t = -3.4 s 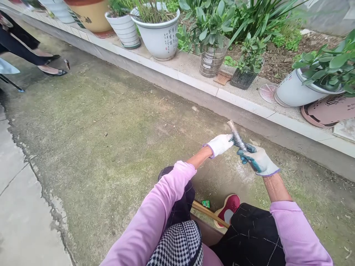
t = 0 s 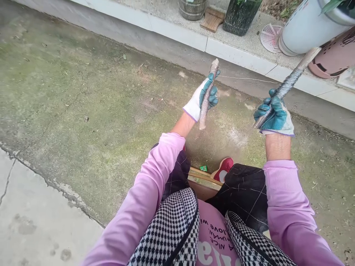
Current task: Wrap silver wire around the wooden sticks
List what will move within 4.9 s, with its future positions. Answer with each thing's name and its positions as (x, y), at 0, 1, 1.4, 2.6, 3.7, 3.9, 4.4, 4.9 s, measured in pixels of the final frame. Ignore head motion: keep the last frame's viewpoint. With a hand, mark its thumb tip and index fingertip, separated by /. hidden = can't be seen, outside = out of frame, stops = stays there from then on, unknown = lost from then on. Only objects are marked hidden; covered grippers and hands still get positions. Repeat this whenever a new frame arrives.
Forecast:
stick thickly wrapped in silver wire: (286, 87) (296, 98) (247, 106) hidden (255, 126) stops
brown wooden stick with sparse wire: (208, 94) (203, 103) (199, 107) (208, 108) (196, 111) (201, 134) (194, 191) (198, 189)
left hand: (212, 77)/(221, 75) (211, 76)/(215, 78) (217, 77)/(212, 86) (227, 95)/(219, 96) (211, 75)/(204, 88) (217, 101)/(210, 111) (212, 179)/(202, 170) (210, 197)/(198, 184)
right hand: (266, 97)/(271, 94) (283, 102)/(286, 101) (247, 115)/(252, 111) (209, 122)/(208, 124) (229, 109)/(226, 105) (211, 122)/(207, 119) (212, 169)/(211, 173) (208, 187)/(201, 184)

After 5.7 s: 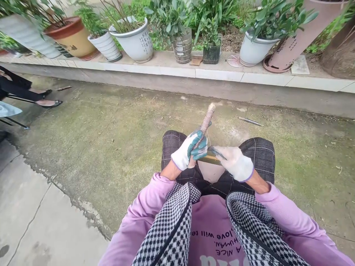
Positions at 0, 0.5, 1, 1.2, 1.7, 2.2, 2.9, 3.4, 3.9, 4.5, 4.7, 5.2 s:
brown wooden stick with sparse wire: (202, 134) (207, 134) (208, 144) (207, 145) (205, 141) (205, 137) (207, 142) (204, 139) (198, 136) (205, 138) (204, 138) (193, 131)
left hand: (208, 132)/(212, 132) (211, 145)/(208, 129) (210, 147)/(210, 152) (209, 146)/(218, 151) (208, 143)/(209, 150) (209, 145)/(206, 136) (214, 148)/(208, 151) (211, 147)/(208, 141) (207, 142)/(204, 139) (212, 146)/(207, 143) (208, 145)/(202, 138) (198, 138)/(193, 131)
right hand: (212, 155)/(208, 152) (233, 122)/(230, 118) (217, 126)/(211, 126) (222, 116)/(212, 118) (212, 122)/(203, 122) (212, 125)/(208, 117) (211, 126)/(203, 132) (214, 121)/(215, 123) (198, 153)/(203, 150) (233, 110)/(236, 115) (236, 114)/(240, 121) (224, 127)/(223, 131)

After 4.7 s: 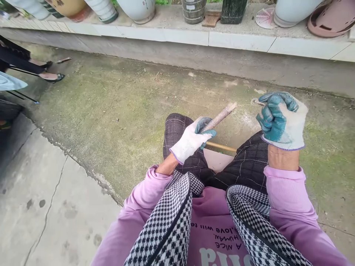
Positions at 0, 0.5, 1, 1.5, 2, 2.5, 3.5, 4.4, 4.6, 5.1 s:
brown wooden stick with sparse wire: (214, 123) (201, 115) (194, 123) (199, 131) (214, 132) (206, 126) (184, 116) (201, 121) stops
left hand: (217, 133)/(211, 123) (206, 124)/(200, 114) (199, 118)/(204, 116) (213, 126)/(214, 124) (225, 141)/(220, 136) (214, 133)/(212, 125) (191, 111)/(186, 97) (214, 124)/(205, 113) (212, 122)/(201, 111) (211, 123)/(209, 117)
right hand: (263, 95)/(265, 105) (244, 113)/(240, 117) (264, 107)/(263, 110) (261, 105)/(260, 101) (225, 123)/(215, 108) (251, 113)/(257, 116) (250, 110)/(256, 103) (209, 102)/(197, 100) (204, 100)/(193, 98) (206, 95)/(199, 98)

